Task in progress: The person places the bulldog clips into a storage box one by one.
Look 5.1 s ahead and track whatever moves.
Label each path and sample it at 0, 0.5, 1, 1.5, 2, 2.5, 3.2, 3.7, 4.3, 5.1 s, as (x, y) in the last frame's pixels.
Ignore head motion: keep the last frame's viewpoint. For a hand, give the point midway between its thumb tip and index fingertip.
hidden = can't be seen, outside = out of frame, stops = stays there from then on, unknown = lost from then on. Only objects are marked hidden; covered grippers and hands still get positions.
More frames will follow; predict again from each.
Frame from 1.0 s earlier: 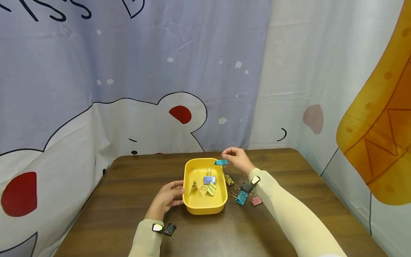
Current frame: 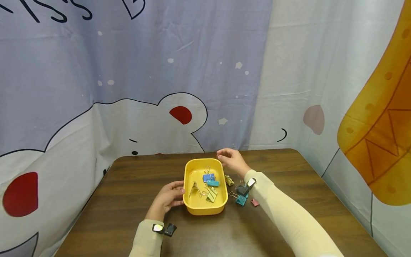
yellow binder clip: (229, 181) (229, 181) (229, 181) (229, 181) (229, 181) (229, 181) (231, 180) (232, 176) (233, 171) (228, 166)
right hand: (217, 155) (223, 156) (226, 162) (226, 168) (225, 173) (224, 176) (226, 174) (228, 168) (229, 164) (227, 157)

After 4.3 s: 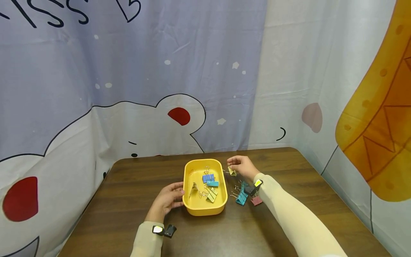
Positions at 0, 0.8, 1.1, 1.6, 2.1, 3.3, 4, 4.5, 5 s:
yellow binder clip: (232, 171) (227, 166) (225, 166) (220, 167) (214, 178) stops
right hand: (228, 164) (226, 157) (223, 156) (218, 157) (222, 156) (260, 170) (268, 177) stops

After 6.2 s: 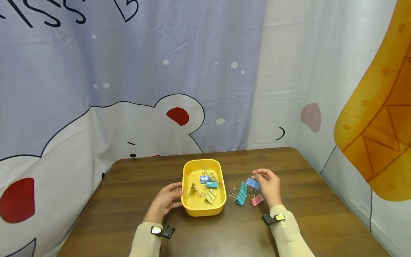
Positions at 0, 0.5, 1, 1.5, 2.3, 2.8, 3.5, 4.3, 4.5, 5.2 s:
blue binder clip: (253, 183) (240, 183) (227, 184) (217, 186) (212, 204) stops
teal binder clip: (244, 186) (244, 186) (244, 186) (244, 186) (244, 186) (244, 186) (243, 185) (242, 186) (242, 184) (247, 174)
right hand: (255, 172) (242, 172) (228, 172) (219, 174) (230, 172) (241, 173) (238, 179) (239, 179) (241, 176) (249, 168)

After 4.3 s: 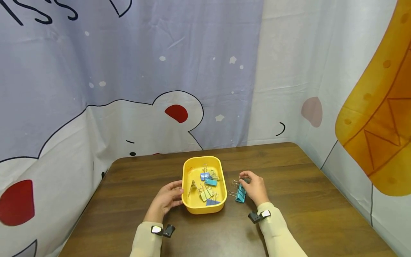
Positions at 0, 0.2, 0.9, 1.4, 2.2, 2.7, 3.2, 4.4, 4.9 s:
teal binder clip: (243, 183) (243, 181) (247, 171) (238, 170) (222, 178) (218, 184) (216, 189) stops
right hand: (239, 176) (241, 173) (249, 165) (241, 163) (223, 170) (219, 173) (228, 170) (232, 186) (233, 180)

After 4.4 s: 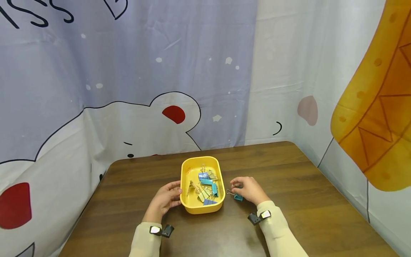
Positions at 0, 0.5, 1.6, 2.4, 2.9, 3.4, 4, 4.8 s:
teal binder clip: (238, 196) (236, 192) (233, 180) (217, 182) (216, 195) stops
right hand: (230, 186) (231, 180) (229, 164) (215, 165) (212, 167) (231, 168) (244, 178) (247, 183)

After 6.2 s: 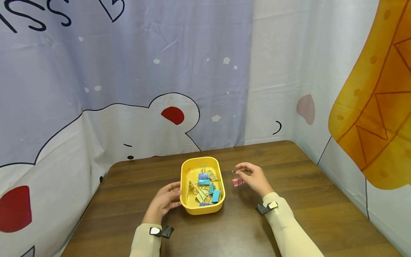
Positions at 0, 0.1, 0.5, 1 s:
pink binder clip: (238, 181) (235, 179) (225, 174) (216, 173)
right hand: (236, 170) (234, 167) (223, 162) (214, 161)

